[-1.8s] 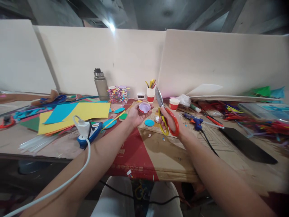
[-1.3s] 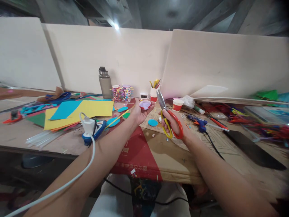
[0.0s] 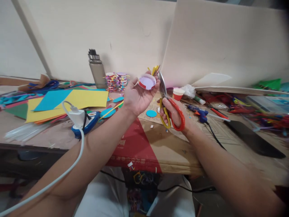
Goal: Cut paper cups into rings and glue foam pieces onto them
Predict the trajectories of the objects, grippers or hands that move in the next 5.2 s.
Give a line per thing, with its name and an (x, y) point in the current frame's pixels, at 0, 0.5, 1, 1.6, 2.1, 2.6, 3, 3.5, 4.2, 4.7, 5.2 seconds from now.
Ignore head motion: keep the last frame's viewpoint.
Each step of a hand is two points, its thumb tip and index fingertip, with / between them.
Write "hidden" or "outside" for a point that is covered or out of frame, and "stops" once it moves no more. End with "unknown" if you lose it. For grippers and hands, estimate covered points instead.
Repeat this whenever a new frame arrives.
scissors with red and yellow handles: (165, 99) (165, 99) (165, 98) (166, 97) (165, 97) (164, 98) (166, 98) (162, 103) stops
red cup base with purple foam lining: (147, 82) (150, 77) (150, 77) (150, 79) (148, 78) (148, 78) (148, 80) (146, 85) stops
left hand: (139, 76)/(149, 71) (141, 74)/(153, 70) (141, 75)/(153, 71) (142, 76)/(152, 71) (139, 76)/(150, 71) (138, 72)/(149, 70) (139, 73)/(148, 69) (141, 76)/(149, 73) (142, 79)/(150, 75) stops
right hand: (162, 98)/(159, 104) (161, 98)/(159, 107) (163, 97)/(159, 105) (163, 97)/(160, 104) (163, 97)/(159, 103) (161, 98)/(160, 105) (164, 98)/(159, 102) (160, 102)/(156, 109) (158, 103)/(155, 113) (158, 104)/(156, 113) (158, 104)/(158, 114)

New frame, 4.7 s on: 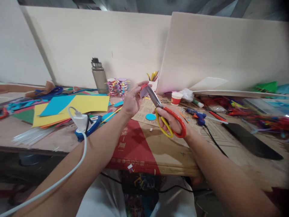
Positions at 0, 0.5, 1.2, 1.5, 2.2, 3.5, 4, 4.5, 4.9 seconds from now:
red cup base with purple foam lining: (144, 91) (143, 91) (142, 91) (140, 91) (141, 92) (141, 93) (141, 92) (138, 96) (139, 96)
left hand: (142, 85)/(149, 82) (142, 86)/(148, 83) (142, 85)/(147, 85) (141, 85)/(145, 84) (140, 85)/(146, 86) (140, 85)/(146, 87) (140, 84)/(145, 87) (136, 83)/(140, 90) (143, 93)/(143, 92)
right hand: (156, 108)/(155, 117) (156, 108)/(157, 118) (155, 110)/(159, 120) (152, 113)/(158, 119) (157, 108)/(156, 119) (157, 108)/(156, 119) (157, 108)/(160, 122) (158, 112)/(160, 115) (162, 112)/(159, 108)

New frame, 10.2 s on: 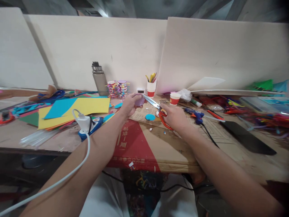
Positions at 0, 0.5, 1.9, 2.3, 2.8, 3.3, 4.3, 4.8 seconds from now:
scissors with red and yellow handles: (159, 108) (159, 109) (158, 109) (159, 109) (159, 109) (153, 119) (158, 111) (159, 110)
red cup base with purple foam lining: (140, 101) (139, 102) (138, 103) (138, 102) (138, 103) (130, 97) (137, 102) (144, 104)
left hand: (144, 96)/(143, 95) (143, 97)/(144, 96) (143, 98)/(142, 98) (142, 98)/(142, 98) (143, 98)/(141, 97) (133, 92)/(132, 92) (140, 96)/(139, 98) (146, 100)/(146, 100)
right hand: (163, 113)/(160, 106) (164, 113)/(160, 110) (164, 114)/(159, 110) (162, 113)/(159, 108) (161, 114)/(159, 111) (158, 124)/(155, 121) (160, 117)/(158, 111) (161, 114)/(159, 109)

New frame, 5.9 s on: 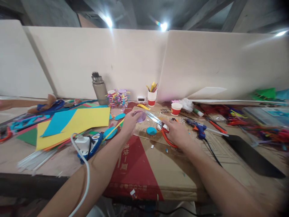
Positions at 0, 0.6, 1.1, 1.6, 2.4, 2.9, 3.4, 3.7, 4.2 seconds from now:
scissors with red and yellow handles: (161, 124) (161, 124) (160, 124) (161, 126) (152, 144) stops
red cup base with purple foam lining: (141, 117) (141, 118) (141, 119) (137, 116) (139, 116) (143, 118) (149, 117) (152, 118) (152, 119)
white paper cup base: (159, 127) (159, 127) (159, 127) (159, 127) (159, 127) (161, 123) (155, 118) stops
left hand: (143, 113)/(143, 112) (145, 114)/(144, 113) (145, 114)/(144, 114) (138, 112)/(136, 111) (140, 116)/(140, 111) (142, 114)/(143, 112) (150, 115)/(151, 111) (153, 120)/(154, 111) (154, 120)/(156, 111)
right hand: (165, 128)/(162, 122) (164, 128)/(161, 122) (167, 129)/(161, 123) (164, 131)/(163, 128) (164, 126)/(164, 121) (159, 126)/(159, 119) (154, 123)/(156, 114) stops

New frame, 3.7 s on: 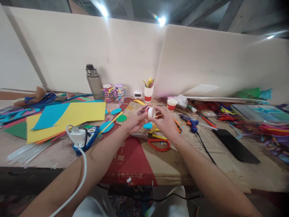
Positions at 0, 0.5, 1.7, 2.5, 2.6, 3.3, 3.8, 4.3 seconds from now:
white paper cup base: (151, 113) (151, 114) (152, 117) (140, 107) (135, 105) (146, 118) (139, 112) (137, 108)
left hand: (149, 114)/(150, 106) (150, 114)/(152, 106) (153, 116)/(153, 114) (142, 106)/(141, 103) (136, 103)/(134, 101) (148, 116)/(148, 115) (142, 111)/(142, 110) (142, 110)/(142, 107)
right hand: (149, 118)/(152, 109) (150, 118)/(151, 107) (154, 116)/(154, 115) (170, 106)/(169, 108) (173, 107)/(171, 108) (155, 123)/(153, 125) (157, 101)/(157, 101) (155, 89)/(156, 86)

